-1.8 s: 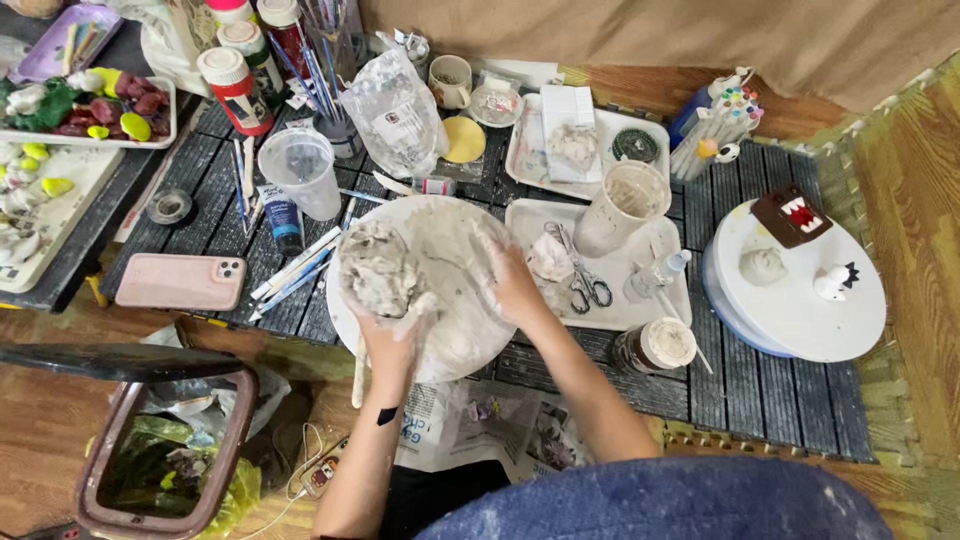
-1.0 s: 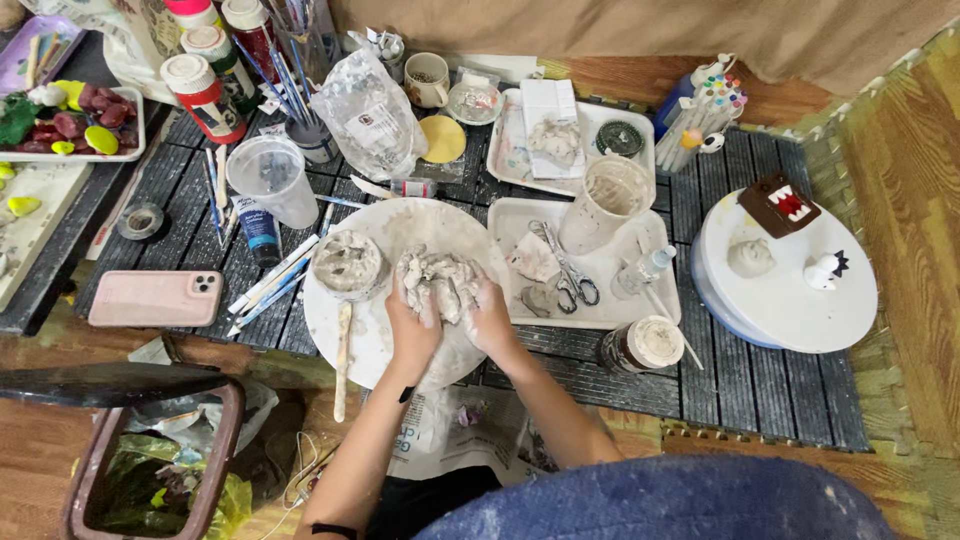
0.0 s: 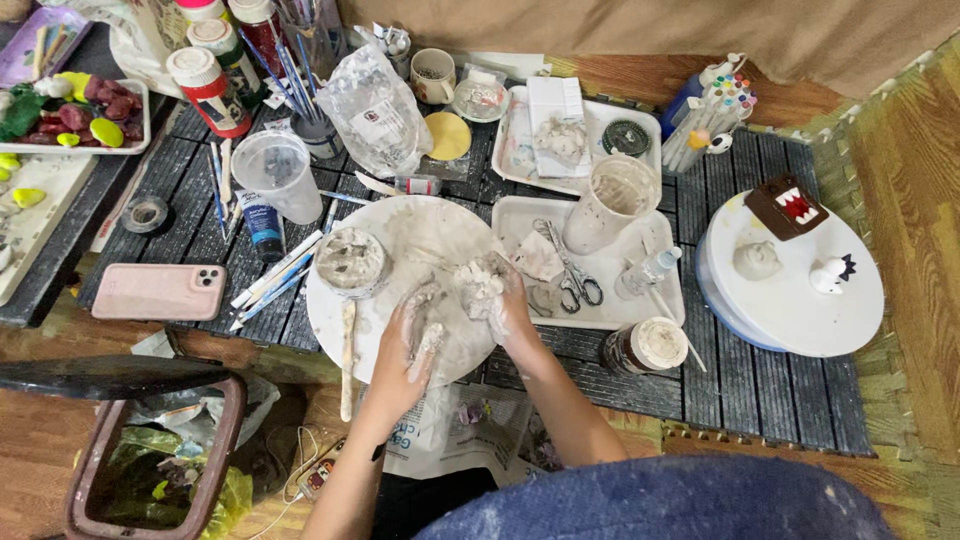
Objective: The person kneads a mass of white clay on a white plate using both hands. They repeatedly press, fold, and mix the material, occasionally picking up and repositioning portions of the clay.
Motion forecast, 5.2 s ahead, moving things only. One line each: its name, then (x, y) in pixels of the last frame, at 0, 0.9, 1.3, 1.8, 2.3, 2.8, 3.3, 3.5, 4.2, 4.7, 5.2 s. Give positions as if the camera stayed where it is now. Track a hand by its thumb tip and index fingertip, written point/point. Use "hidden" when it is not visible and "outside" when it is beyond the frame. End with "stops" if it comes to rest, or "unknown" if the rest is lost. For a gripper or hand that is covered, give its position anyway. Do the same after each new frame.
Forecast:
lump of white clay: (480, 288) (460, 306) (452, 321) (462, 309) (456, 314) (463, 303) (461, 309) (456, 312) (449, 312) (462, 300) (443, 318)
left hand: (439, 337)/(424, 290) (417, 349)/(388, 307) (422, 346)/(393, 299) (390, 348)/(364, 300) (395, 333)/(362, 292) (391, 341)/(360, 293) (391, 335)/(363, 294) (386, 328)/(360, 290) (366, 331)/(337, 290) (375, 327)/(347, 290) (372, 319)/(341, 284)
right hand: (482, 275)/(483, 254) (442, 316)/(449, 285) (450, 330)/(437, 322) (448, 324)/(440, 271) (459, 313)/(456, 283) (460, 313)/(459, 269) (443, 340)/(448, 291) (456, 326)/(448, 284) (451, 330)/(440, 283) (445, 321)/(492, 270) (450, 320)/(440, 297)

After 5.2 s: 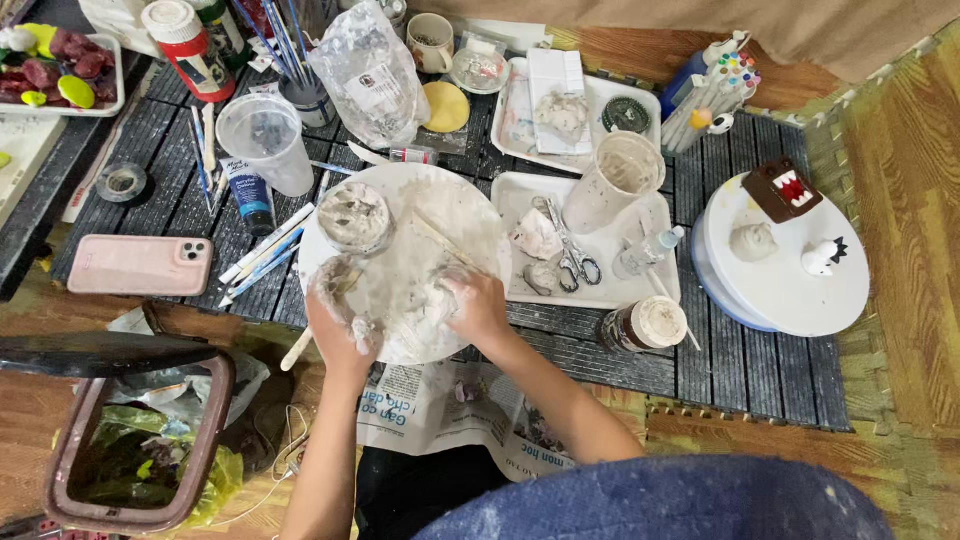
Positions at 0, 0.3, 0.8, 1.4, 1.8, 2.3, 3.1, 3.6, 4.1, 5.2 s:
lump of white clay: (441, 300) (445, 304) (470, 292) (450, 294) (453, 293) (401, 318) (404, 318) (460, 299) (434, 297) (439, 298)
small round tub of clay: (354, 218) (354, 218) (354, 218) (354, 218) (354, 218) (375, 201) (347, 215) (342, 238) (359, 217) (359, 217)
flat wooden spatula: (300, 347) (300, 347) (300, 347) (300, 347) (300, 347) (299, 275) (284, 313) (326, 367) (322, 329) (322, 329)
thin wooden sculpting stick: (441, 239) (441, 239) (441, 239) (440, 259) (457, 246) (463, 273) (458, 256) (453, 226) (459, 237) (459, 237)
left hand: (372, 300)/(338, 263) (392, 311)/(351, 268) (446, 319)/(452, 264) (460, 310)/(443, 269) (465, 364)/(429, 287) (415, 389)/(354, 296) (397, 355)/(353, 302) (438, 360)/(397, 300) (432, 354)/(387, 295) (405, 334)/(363, 292)
right hand: (448, 302)/(439, 278) (456, 323)/(464, 260) (501, 265)/(496, 253) (494, 261)/(489, 242) (495, 276)/(488, 251) (399, 335)/(394, 276) (402, 327)/(404, 278) (471, 309)/(482, 270) (448, 295)/(439, 256) (477, 285)/(467, 252)

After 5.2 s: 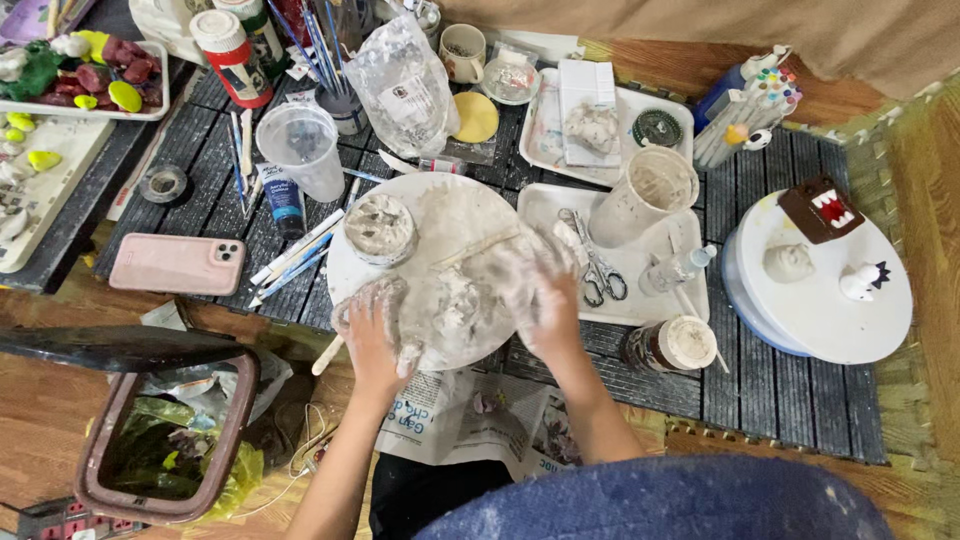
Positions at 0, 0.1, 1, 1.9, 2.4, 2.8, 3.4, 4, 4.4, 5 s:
lump of white clay: (458, 305) (458, 305) (467, 297) (486, 175) (475, 200) (451, 205) (470, 213) (476, 241) stops
left hand: (422, 338)/(383, 296) (422, 339)/(382, 296) (415, 329)/(391, 289) (431, 334)/(407, 286) (417, 326)/(389, 282) (409, 324)/(382, 276) (399, 314)/(366, 269) (445, 243)/(456, 218) (461, 243)/(472, 206) (452, 237)/(468, 216)
right hand: (495, 293)/(486, 260) (489, 295)/(486, 269) (522, 284)/(514, 249) (487, 171)/(495, 146) (464, 204)/(473, 168) (467, 198)/(468, 163) (475, 205)/(474, 186) (492, 246)/(484, 211) stops

